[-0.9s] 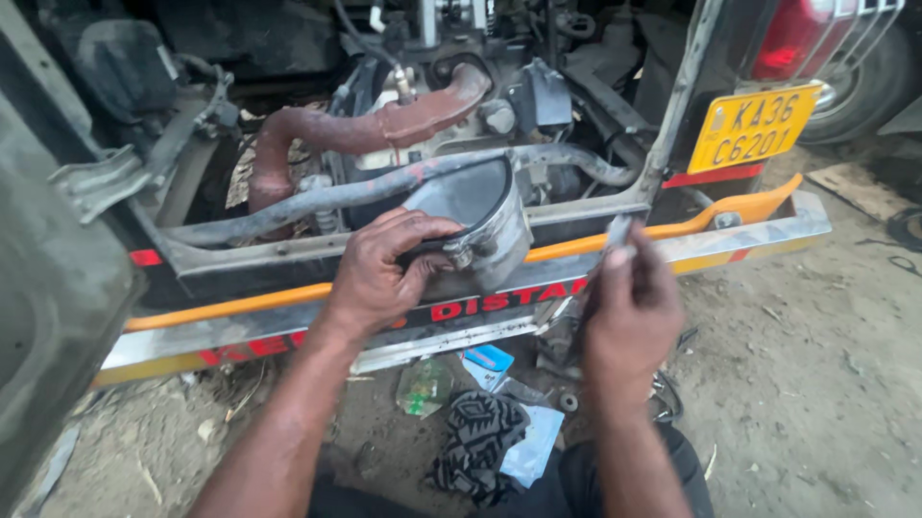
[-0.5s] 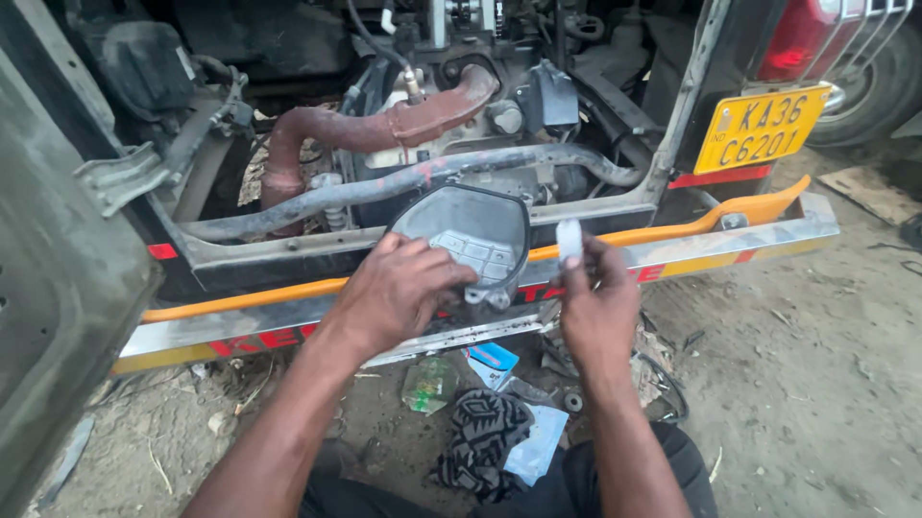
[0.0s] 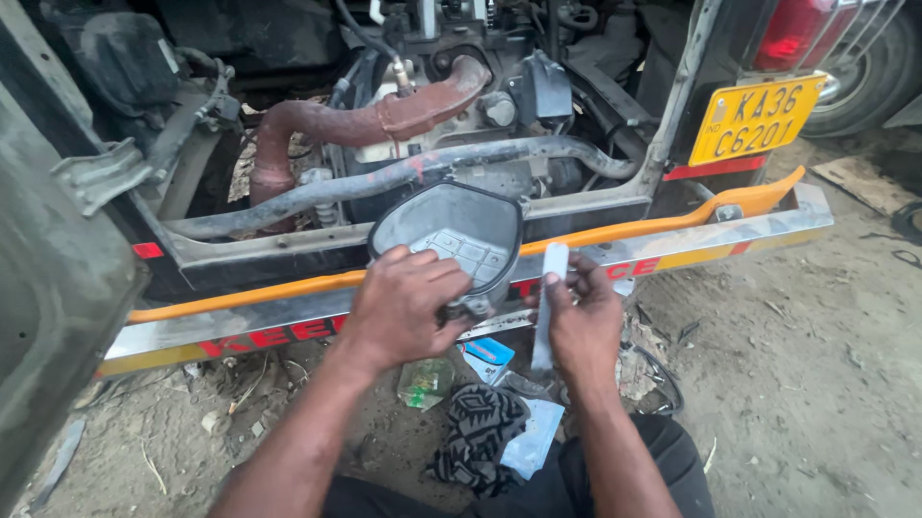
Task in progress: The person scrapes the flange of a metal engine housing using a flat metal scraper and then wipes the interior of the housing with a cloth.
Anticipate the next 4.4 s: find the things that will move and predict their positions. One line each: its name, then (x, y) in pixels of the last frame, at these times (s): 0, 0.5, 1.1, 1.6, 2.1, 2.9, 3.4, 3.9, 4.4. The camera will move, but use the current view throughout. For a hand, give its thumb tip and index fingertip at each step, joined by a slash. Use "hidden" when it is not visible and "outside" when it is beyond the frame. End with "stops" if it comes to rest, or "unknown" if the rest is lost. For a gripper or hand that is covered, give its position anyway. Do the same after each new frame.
grey metal engine housing: (449, 242) (410, 232) (396, 223) (394, 204) (394, 208) (396, 245) (390, 210) stops
flat metal scraper blade: (549, 305) (485, 353) (500, 341) (513, 330) (487, 240) (493, 188) (482, 150) (469, 150) (469, 160)
left hand: (467, 324)/(456, 297) (398, 296)/(374, 274) (391, 288)/(364, 279) (409, 279)/(370, 268) (415, 283)/(370, 274) (419, 309)/(394, 283) (413, 286)/(386, 254) (415, 278)/(388, 256) (414, 278)/(387, 260)
right hand: (547, 279)/(556, 259) (487, 365)/(480, 349) (486, 461)/(493, 450) (518, 346)/(509, 333) (482, 209)/(467, 162) (453, 214)/(454, 207) (436, 210)/(441, 186) (436, 204)/(444, 187) (431, 211)/(439, 192)

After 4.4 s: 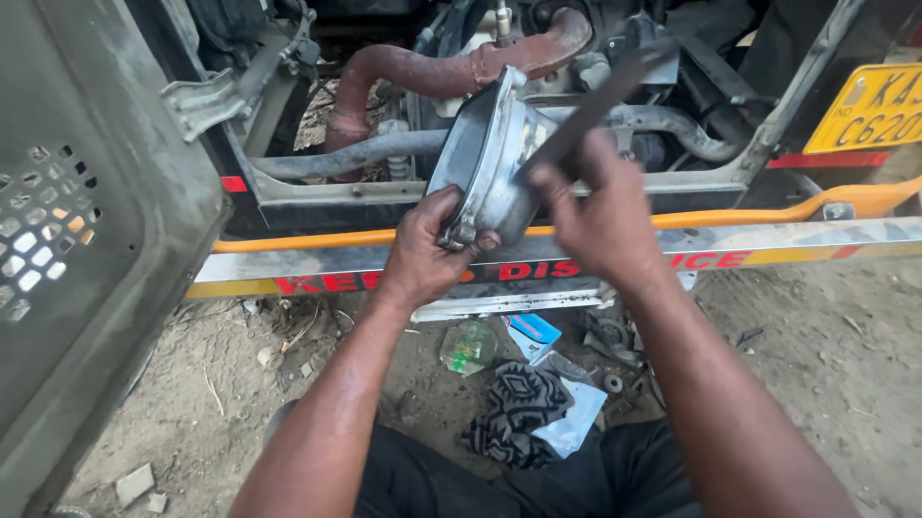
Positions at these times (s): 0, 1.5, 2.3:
grey metal engine housing: (490, 158) (491, 152) (484, 140)
flat metal scraper blade: (588, 115) (515, 154) (529, 139)
right hand: (535, 168)/(546, 149) (504, 195)/(521, 195) (496, 188)/(509, 175)

